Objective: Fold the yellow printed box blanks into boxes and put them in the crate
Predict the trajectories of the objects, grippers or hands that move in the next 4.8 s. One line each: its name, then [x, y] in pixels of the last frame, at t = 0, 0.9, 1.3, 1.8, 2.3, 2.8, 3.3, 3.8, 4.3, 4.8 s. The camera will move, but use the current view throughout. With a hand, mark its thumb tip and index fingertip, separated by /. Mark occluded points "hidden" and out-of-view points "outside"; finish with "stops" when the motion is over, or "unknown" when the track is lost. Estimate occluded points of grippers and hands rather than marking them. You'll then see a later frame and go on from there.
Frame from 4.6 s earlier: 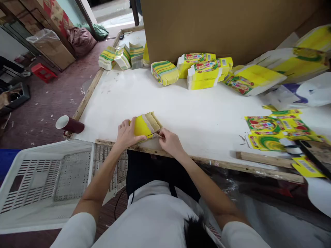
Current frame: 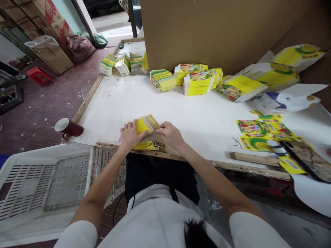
right hand: [159, 130]/[157, 133] [153, 131]/[153, 134] [159, 135]/[154, 134] [155, 128]/[155, 127] [148, 131]/[148, 137] [153, 130]/[153, 131] [160, 141]/[157, 142] [156, 124]/[155, 126] [154, 127]/[153, 125] [146, 130]/[147, 134]

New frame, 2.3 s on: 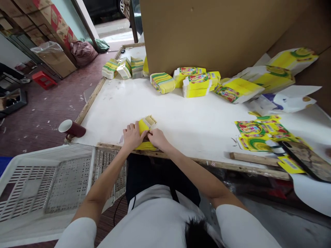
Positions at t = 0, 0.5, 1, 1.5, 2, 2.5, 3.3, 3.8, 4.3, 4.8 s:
stack of yellow box blanks: [146, 132] [147, 133] [147, 133] [147, 134] [147, 135] [146, 135] [148, 135] [147, 136] [148, 138] [146, 136]
right hand: [148, 133]/[148, 138] [154, 131]/[153, 133] [160, 142]/[158, 143] [156, 126]/[155, 127] [155, 129]/[154, 127] [147, 132]/[147, 135] [158, 126]/[154, 124] [154, 128]/[153, 129] [149, 127]/[151, 134] [141, 133]/[143, 134]

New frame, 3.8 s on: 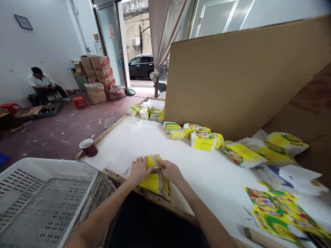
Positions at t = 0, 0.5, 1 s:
right hand: [162, 168]/[161, 169] [157, 166]/[158, 173] [149, 169]/[150, 171]

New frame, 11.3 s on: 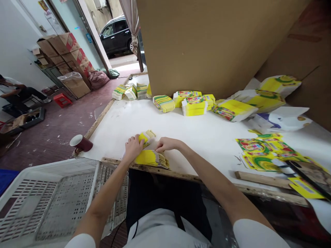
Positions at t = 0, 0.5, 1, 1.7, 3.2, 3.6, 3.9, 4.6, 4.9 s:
right hand: [158, 151]/[158, 153] [154, 139]/[153, 141] [151, 138]/[150, 137] [153, 139]/[151, 140] [151, 137]/[151, 136] [145, 143]/[146, 145] [152, 139]/[150, 140] [154, 136]/[151, 136] [153, 137]/[151, 136]

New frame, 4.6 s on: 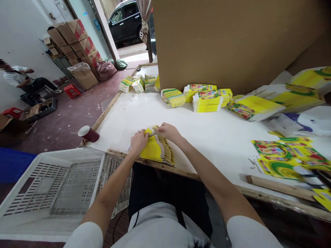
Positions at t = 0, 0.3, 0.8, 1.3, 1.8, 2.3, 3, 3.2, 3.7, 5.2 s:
right hand: [160, 130]/[156, 131] [158, 131]/[157, 131] [150, 134]/[150, 137] [160, 134]/[156, 134] [161, 130]/[157, 129] [157, 129]/[156, 129] [156, 130]/[155, 132] [160, 140]/[161, 142] [158, 130]/[157, 131] [161, 139]/[160, 139]

